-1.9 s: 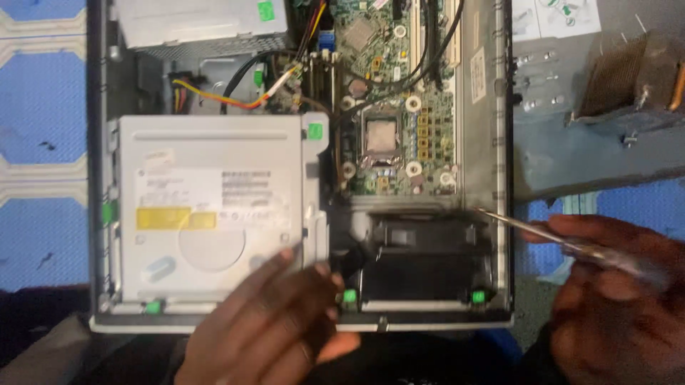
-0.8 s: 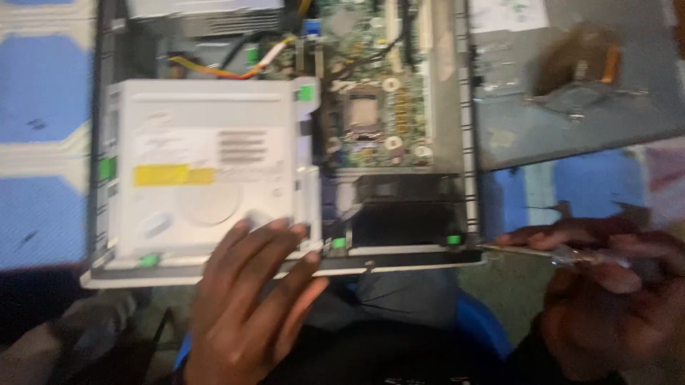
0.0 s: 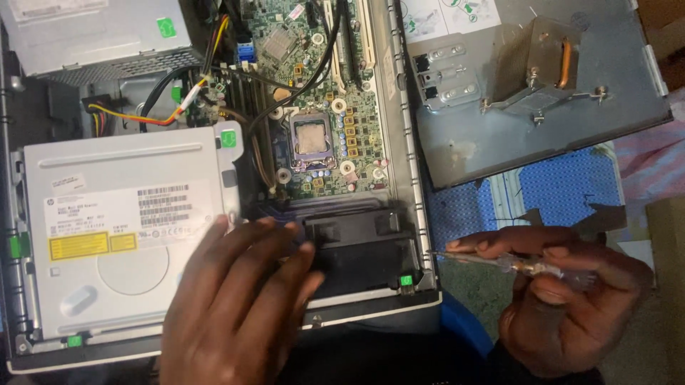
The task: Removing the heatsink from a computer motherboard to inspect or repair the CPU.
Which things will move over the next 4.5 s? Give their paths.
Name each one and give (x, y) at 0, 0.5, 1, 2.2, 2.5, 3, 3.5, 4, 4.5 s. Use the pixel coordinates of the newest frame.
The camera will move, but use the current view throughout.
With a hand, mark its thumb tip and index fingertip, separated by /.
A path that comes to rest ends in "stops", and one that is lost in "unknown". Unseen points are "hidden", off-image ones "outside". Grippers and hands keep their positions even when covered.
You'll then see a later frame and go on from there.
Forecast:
clear-handled screwdriver: (514, 264) (526, 262) (514, 283) (515, 312) (424, 246) (413, 221) (415, 226) (418, 230) (421, 228)
left hand: (320, 279)/(306, 253) (347, 262)/(323, 205) (346, 251)/(320, 208) (346, 338)/(329, 303) (312, 324)/(291, 294) (314, 323)/(296, 302) (310, 335)/(291, 311) (203, 308)/(152, 266) (164, 308)/(143, 276)
right hand: (536, 274)/(549, 248) (555, 288)/(588, 231) (558, 255)/(479, 266) (468, 285)/(489, 260) (388, 262)/(379, 204) (395, 230)/(389, 193) (400, 236)/(389, 198) (374, 244)/(390, 195) (370, 238)/(389, 192)

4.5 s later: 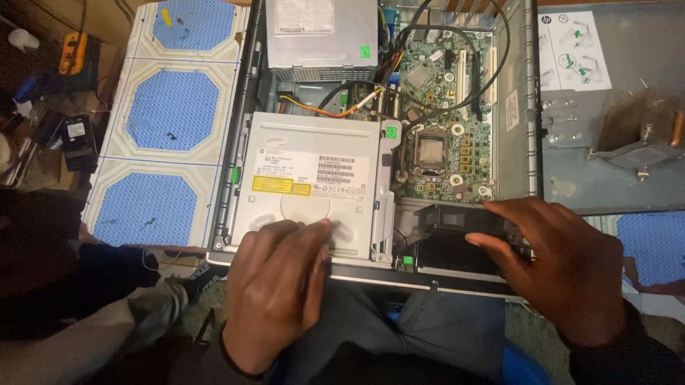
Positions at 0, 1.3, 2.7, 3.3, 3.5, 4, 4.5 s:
clear-handled screwdriver: (520, 246) (645, 221) (450, 179) (481, 136) (480, 141) (475, 139) (475, 145)
left hand: (324, 251)/(325, 220) (316, 249)/(316, 227) (330, 255)/(325, 238) (332, 266)/(329, 249) (328, 269)/(326, 258) (326, 273)/(322, 261) (326, 275)/(321, 263)
right hand: (470, 247)/(493, 212) (600, 199)/(629, 167) (460, 186)/(440, 172) (466, 144)/(471, 148) (458, 148)/(470, 143) (462, 139)/(473, 148) (449, 156)/(470, 151)

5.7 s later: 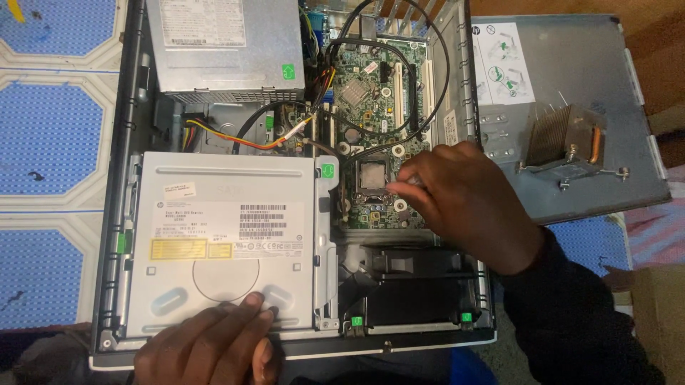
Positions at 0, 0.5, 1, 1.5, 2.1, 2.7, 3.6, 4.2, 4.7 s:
clear-handled screwdriver: (413, 181) (408, 182) (406, 190) (404, 188) (402, 195) (404, 197) (403, 191) (400, 186) (400, 184)
right hand: (391, 198)/(410, 184) (392, 197)/(404, 190) (397, 203)/(407, 197) (398, 197)/(406, 192) (388, 197)/(410, 195) (399, 209)/(397, 202) (398, 204)/(386, 187) (395, 212)/(382, 176) (396, 200)/(381, 177)

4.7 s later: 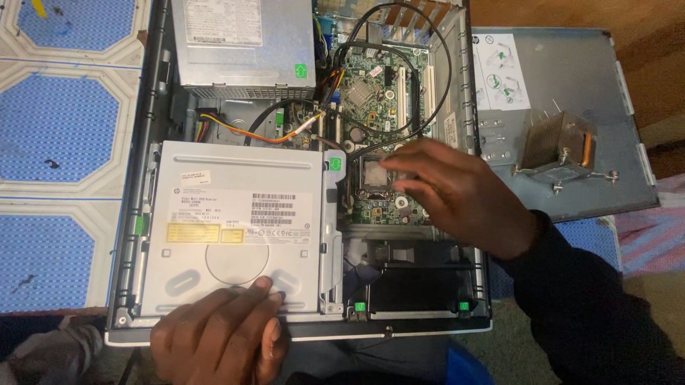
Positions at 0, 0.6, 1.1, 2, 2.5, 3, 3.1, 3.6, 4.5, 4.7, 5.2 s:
clear-handled screwdriver: (402, 176) (409, 176) (408, 175) (411, 173) (389, 179) (387, 180) (386, 180) (388, 179) (385, 180) (377, 179) (371, 187)
right hand: (398, 191)/(385, 169) (405, 190)/(392, 164) (401, 188)/(392, 167) (409, 187)/(400, 175) (393, 185)/(385, 172) (392, 189)/(384, 176) (391, 189)/(384, 176) (388, 192)/(386, 177) (381, 194)/(379, 177) (369, 197)/(372, 178) (368, 191)/(369, 181)

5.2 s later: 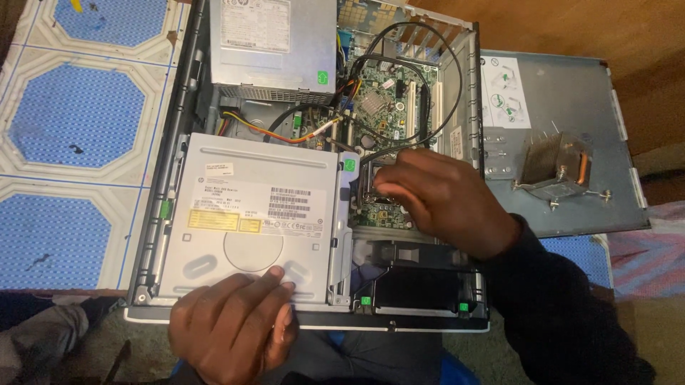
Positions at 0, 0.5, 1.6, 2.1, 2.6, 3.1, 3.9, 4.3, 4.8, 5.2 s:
clear-handled screwdriver: (385, 188) (389, 192) (384, 184) (388, 184) (384, 190) (372, 185) (368, 183) (379, 188) (383, 180) (388, 179)
right hand: (383, 192)/(384, 184) (407, 191)/(392, 181) (385, 186)/(411, 189) (385, 196)/(406, 193) (382, 190)/(417, 202) (376, 195)/(394, 195) (404, 191)/(369, 190) (375, 199)/(384, 191) (381, 182)/(388, 181) (385, 177)/(393, 179)

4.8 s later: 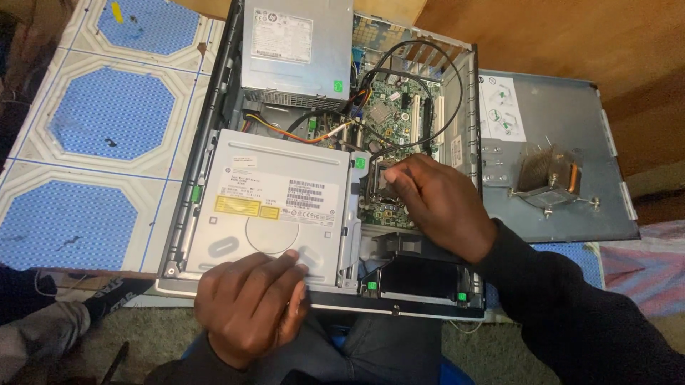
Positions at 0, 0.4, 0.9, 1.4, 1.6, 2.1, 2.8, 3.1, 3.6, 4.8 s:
right hand: (391, 176)/(395, 179) (394, 174)/(400, 177) (405, 180)/(394, 172) (401, 192)/(367, 171) (388, 198)/(373, 169) (399, 181)/(405, 171) (391, 195)/(386, 183) (390, 193)/(393, 176) (395, 188)/(387, 170) (393, 191)/(393, 171)

